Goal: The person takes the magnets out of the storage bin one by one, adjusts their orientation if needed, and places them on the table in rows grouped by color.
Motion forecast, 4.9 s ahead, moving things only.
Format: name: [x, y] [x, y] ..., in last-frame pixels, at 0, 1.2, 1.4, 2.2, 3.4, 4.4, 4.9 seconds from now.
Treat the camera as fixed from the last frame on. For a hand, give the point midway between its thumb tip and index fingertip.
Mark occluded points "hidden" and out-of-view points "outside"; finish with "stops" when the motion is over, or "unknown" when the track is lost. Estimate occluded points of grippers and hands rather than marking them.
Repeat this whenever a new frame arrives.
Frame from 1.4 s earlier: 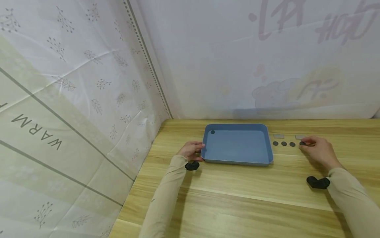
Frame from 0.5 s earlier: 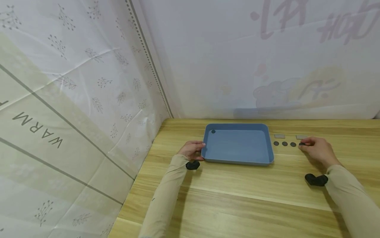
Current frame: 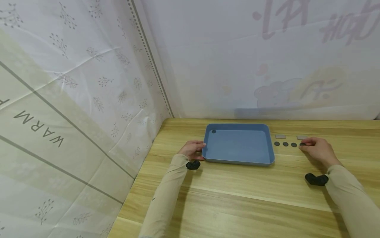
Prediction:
dark round magnet: [214, 132] [214, 132] [214, 132] [214, 132] [214, 132] [215, 134] [222, 138]
right hand: [298, 144] [298, 143] [297, 140] [253, 124] [213, 135] [209, 137] [216, 142]

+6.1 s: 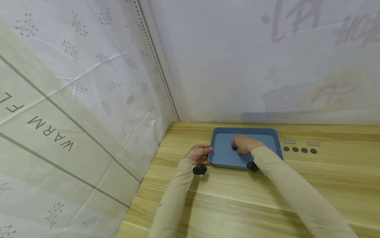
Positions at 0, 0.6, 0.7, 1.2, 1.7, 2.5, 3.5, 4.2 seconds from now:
dark round magnet: [235, 148] [236, 150] [236, 150] [236, 151] [235, 150] [249, 146] [266, 143] [288, 139]
right hand: [231, 150] [233, 153] [233, 154] [232, 154] [231, 154] [245, 148] [262, 144] [284, 139]

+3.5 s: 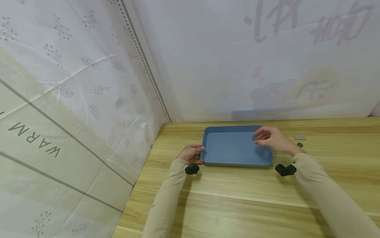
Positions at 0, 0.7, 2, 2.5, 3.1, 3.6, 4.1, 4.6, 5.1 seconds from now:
dark round magnet: [255, 138] [276, 133] [307, 136] [309, 139] [310, 144] stops
right hand: [252, 140] [272, 134] [303, 137] [306, 140] [306, 145] stops

